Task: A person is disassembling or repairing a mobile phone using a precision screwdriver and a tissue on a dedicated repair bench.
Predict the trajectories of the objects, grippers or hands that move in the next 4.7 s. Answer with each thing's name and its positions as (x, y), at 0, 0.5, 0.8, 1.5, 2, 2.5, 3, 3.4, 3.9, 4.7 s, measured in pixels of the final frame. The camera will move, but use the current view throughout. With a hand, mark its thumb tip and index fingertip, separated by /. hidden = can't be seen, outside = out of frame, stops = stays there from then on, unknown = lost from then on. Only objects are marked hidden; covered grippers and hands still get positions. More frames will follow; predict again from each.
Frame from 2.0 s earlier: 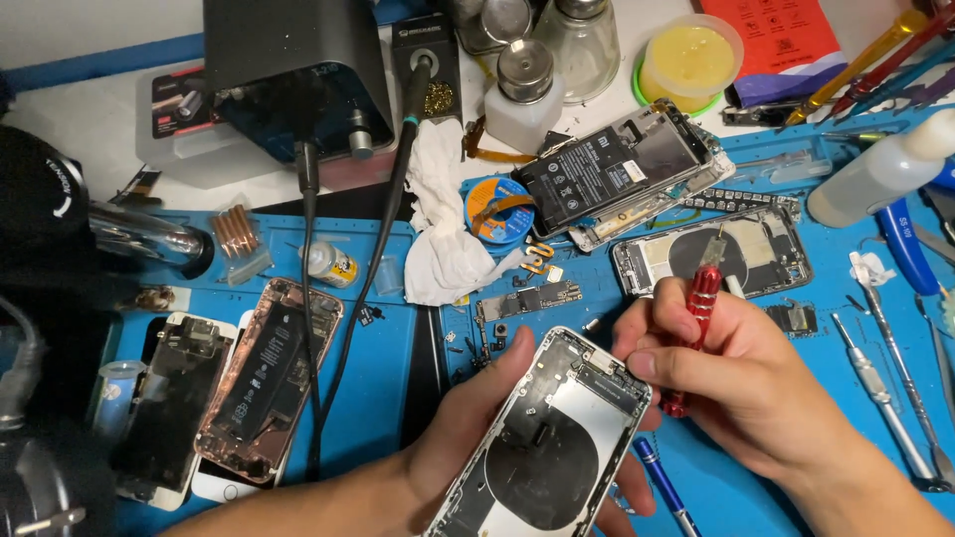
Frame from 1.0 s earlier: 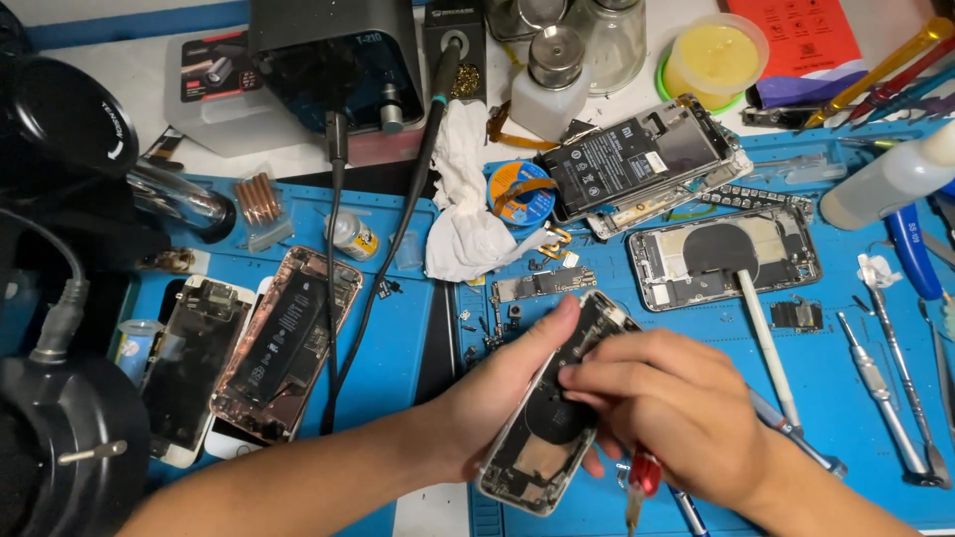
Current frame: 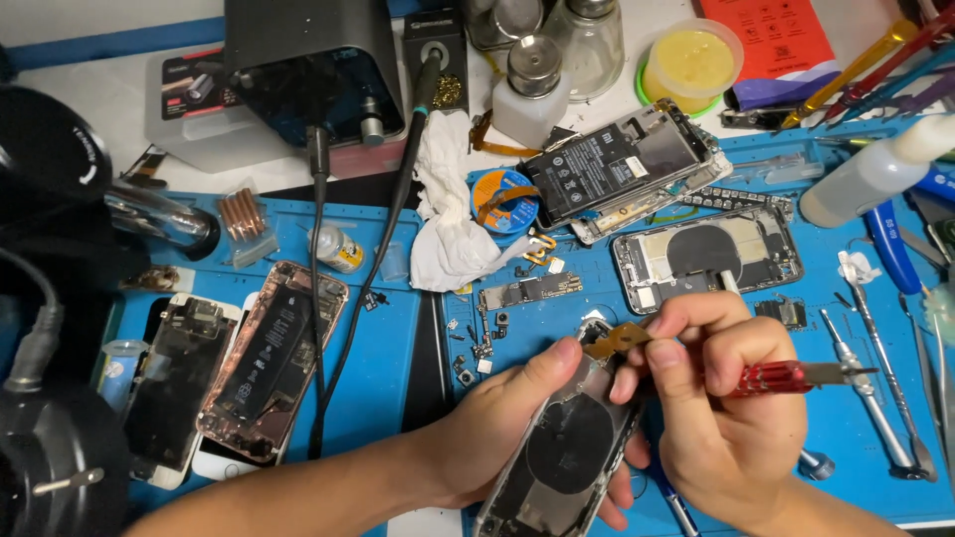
open silver phone housing with black charging coil: (567, 443) (569, 421) (600, 443) (606, 457) (607, 451) (605, 451) (605, 448) (604, 448) (605, 448) (600, 454)
red-handled precision knife: (768, 379) (743, 392) (721, 404) (718, 420) (717, 389) (717, 371) (717, 351) (717, 335) (721, 322) (678, 370)
left hand: (575, 340)/(622, 409) (569, 340)/(635, 392) (592, 359)/(601, 301) (582, 451)/(633, 333) (584, 443)/(632, 326) (583, 442)/(626, 325) (585, 437)/(628, 324) (583, 435)/(626, 323) (589, 429)/(620, 324) (600, 440)/(614, 316)
right hand: (663, 347)/(718, 379) (652, 376)/(701, 392) (612, 380)/(686, 401) (595, 386)/(686, 423) (605, 377)/(685, 395) (604, 371)/(684, 383) (608, 363)/(684, 364) (609, 353)/(689, 351) (613, 343)/(691, 343) (582, 394)/(654, 373)

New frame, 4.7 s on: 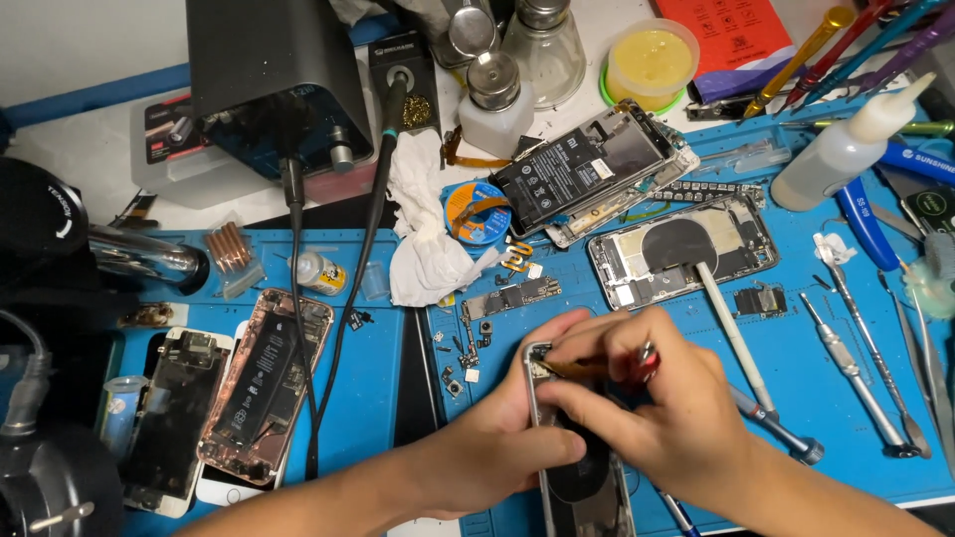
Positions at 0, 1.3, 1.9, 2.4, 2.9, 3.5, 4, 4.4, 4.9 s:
open silver phone housing with black charging coil: (577, 453) (578, 456) (572, 452) (563, 441) (554, 429) (563, 426) (587, 427) (588, 422) (586, 429)
red-handled precision knife: (642, 365) (674, 350) (678, 362) (632, 486) (746, 343) (692, 309) (700, 304) (702, 301) (681, 305)
left hand: (574, 440)/(587, 316) (574, 452)/(585, 328) (573, 457)/(584, 335) (521, 423)/(588, 333) (543, 358)/(559, 366) (541, 353)/(572, 367) (555, 379)/(558, 296) (559, 392)/(576, 314) (553, 391)/(573, 318)
right hand: (552, 395)/(618, 369) (579, 371)/(645, 364) (574, 389)/(651, 379) (569, 433)/(608, 449) (647, 342)/(710, 362) (608, 346)/(679, 334) (623, 327)/(684, 328) (625, 326)/(684, 329) (620, 332)/(671, 327)

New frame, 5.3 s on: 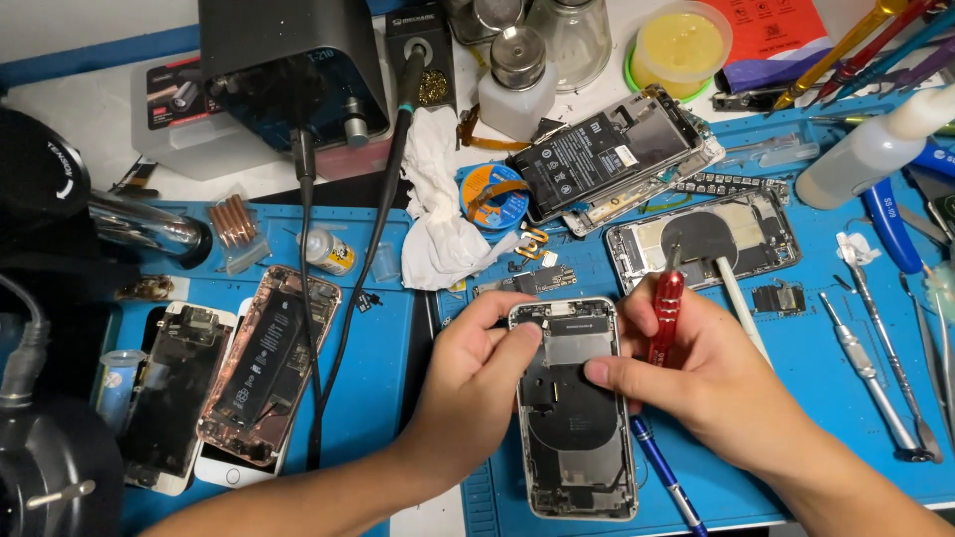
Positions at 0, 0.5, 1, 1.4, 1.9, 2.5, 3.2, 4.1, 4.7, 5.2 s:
open silver phone housing with black charging coil: (575, 409) (599, 389) (604, 392) (594, 391) (595, 389) (581, 416) (582, 418) (542, 425) (544, 428) (540, 437)
red-handled precision knife: (666, 313) (697, 303) (697, 305) (688, 312) (685, 311) (672, 316) (666, 316) (839, 368) (841, 392) (851, 394)
left hand: (532, 326)/(549, 307) (556, 365)/(564, 294) (573, 383)/(563, 304) (573, 375)/(566, 305) (560, 358)/(574, 306) (557, 347)/(574, 336) (553, 344)/(572, 331) (565, 357)/(596, 312) (553, 357)/(597, 320) (555, 371)/(598, 344)
right hand: (593, 370)/(650, 342) (613, 337)/(682, 325) (615, 338)/(680, 327) (611, 344)/(678, 336) (612, 341)/(674, 336) (602, 361)/(668, 348) (601, 357)/(665, 350) (829, 381)/(823, 340) (818, 396)/(786, 328) (825, 396)/(804, 353)

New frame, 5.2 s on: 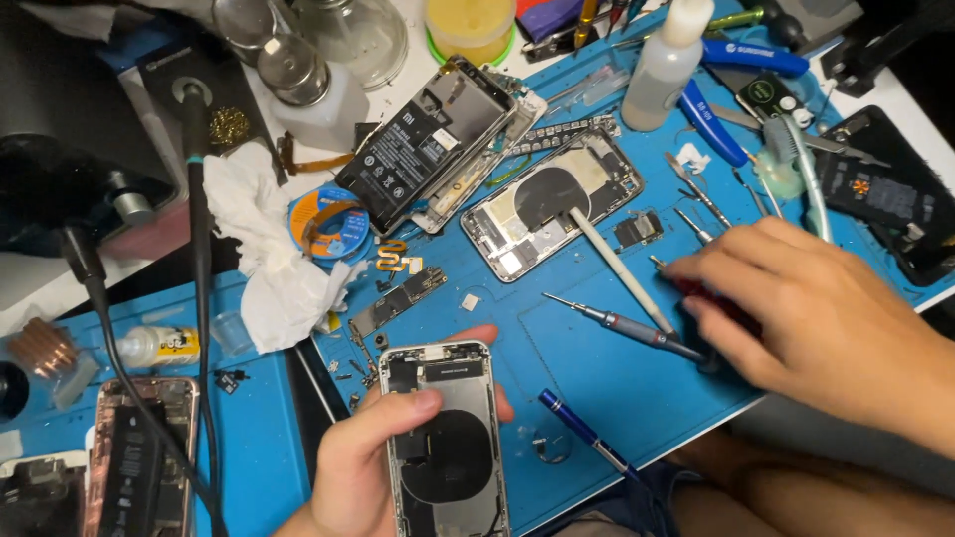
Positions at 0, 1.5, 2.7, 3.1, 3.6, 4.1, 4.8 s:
grey-blue precision screwdriver: (627, 328) (592, 414) (609, 392) (610, 392) (607, 397) (615, 392) (610, 404)
left hand: (432, 387)/(487, 333) (482, 406)/(485, 399) (457, 391)/(476, 405) (474, 406)/(489, 394) (480, 406)/(488, 394) (462, 401)/(477, 410) (487, 418)/(490, 404)
right hand: (696, 311)/(670, 275) (583, 430)/(543, 406) (615, 392)/(562, 377) (612, 404)/(568, 382) (607, 406)/(564, 390) (619, 400)/(577, 386) (607, 404)/(567, 402)

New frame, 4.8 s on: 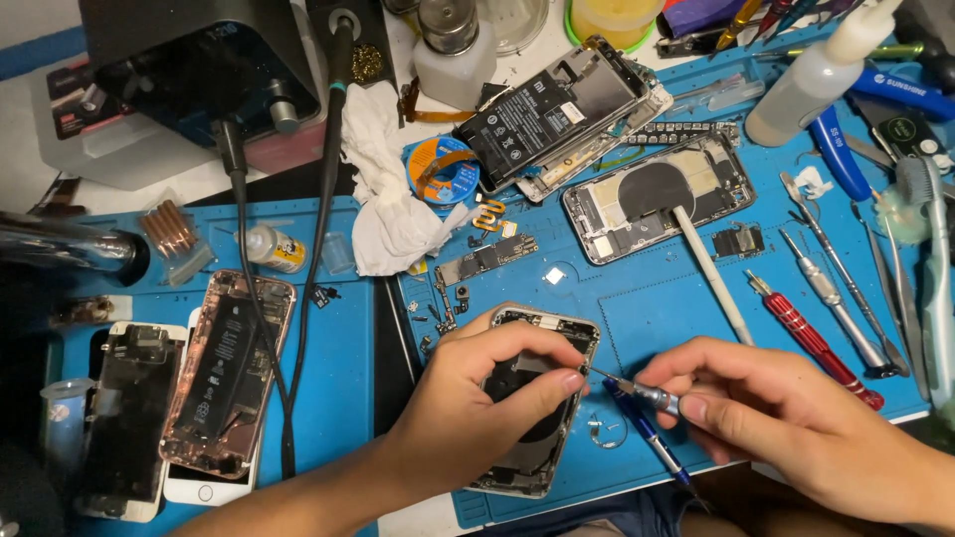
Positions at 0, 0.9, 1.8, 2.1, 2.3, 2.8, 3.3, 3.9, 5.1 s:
open silver phone housing with black charging coil: (533, 403) (527, 468) (510, 408) (510, 394) (510, 386) (512, 406) (509, 417) (512, 403) (512, 403)
grey-blue precision screwdriver: (676, 404) (483, 226) (641, 307) (631, 330) (636, 327) (652, 359) (661, 360) (653, 358) (660, 354)
crumpled white tissue: (388, 189) (388, 189) (446, 228) (461, 228) (466, 228) (483, 227) (498, 231) stops
left hand: (576, 379)/(580, 367) (594, 432)/(625, 372) (532, 316)/(552, 297) (540, 323)/(556, 303) (535, 325)/(553, 290) (542, 342)/(565, 302) (535, 349)/(557, 311) (546, 353)/(558, 322) (537, 341)/(549, 312)
right hand: (681, 400)/(634, 392) (441, 261)/(419, 197) (606, 335)/(563, 262) (634, 348)/(563, 301) (648, 346)/(575, 296) (669, 380)/(582, 329) (685, 377)/(614, 332) (681, 369)/(608, 335) (661, 380)/(611, 336)

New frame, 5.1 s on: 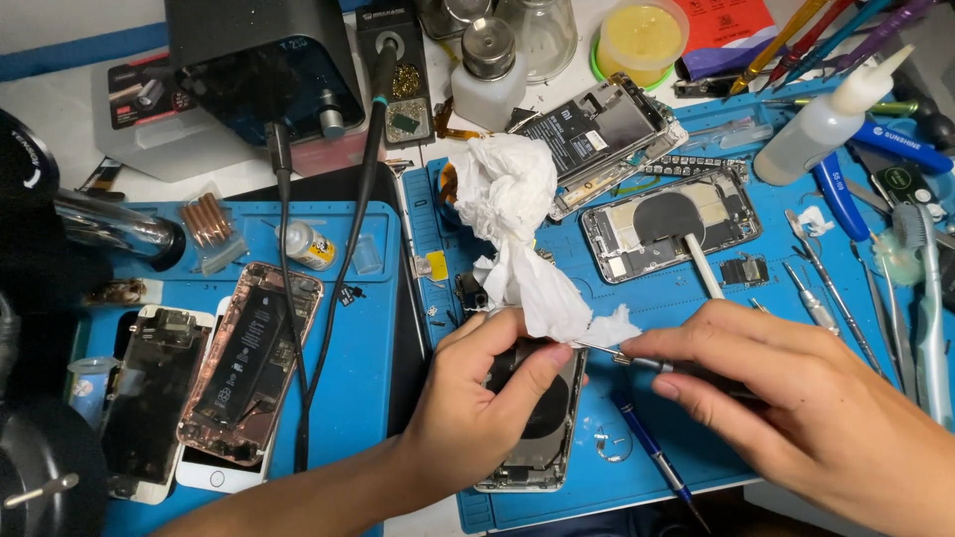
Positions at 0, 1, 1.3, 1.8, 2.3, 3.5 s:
open silver phone housing with black charging coil: (531, 406) (530, 408) (539, 429) (523, 442) (532, 460) (527, 428)
grey-blue precision screwdriver: (671, 368) (702, 340) (638, 341) (621, 328) (549, 89) (642, 166)
crumpled white tissue: (521, 242) (522, 244) (532, 266) (568, 291) (478, 171) (408, 107)
left hand: (558, 348)/(570, 322) (562, 353)/(573, 330) (574, 380)/(601, 346) (598, 434)/(584, 421) (599, 475)/(583, 465) (549, 370)/(547, 356)
right hand: (672, 392)/(626, 350) (673, 370)/(660, 342) (594, 397)/(541, 303) (593, 404)/(572, 379) (475, 141)/(496, 133) (638, 183)/(595, 151)

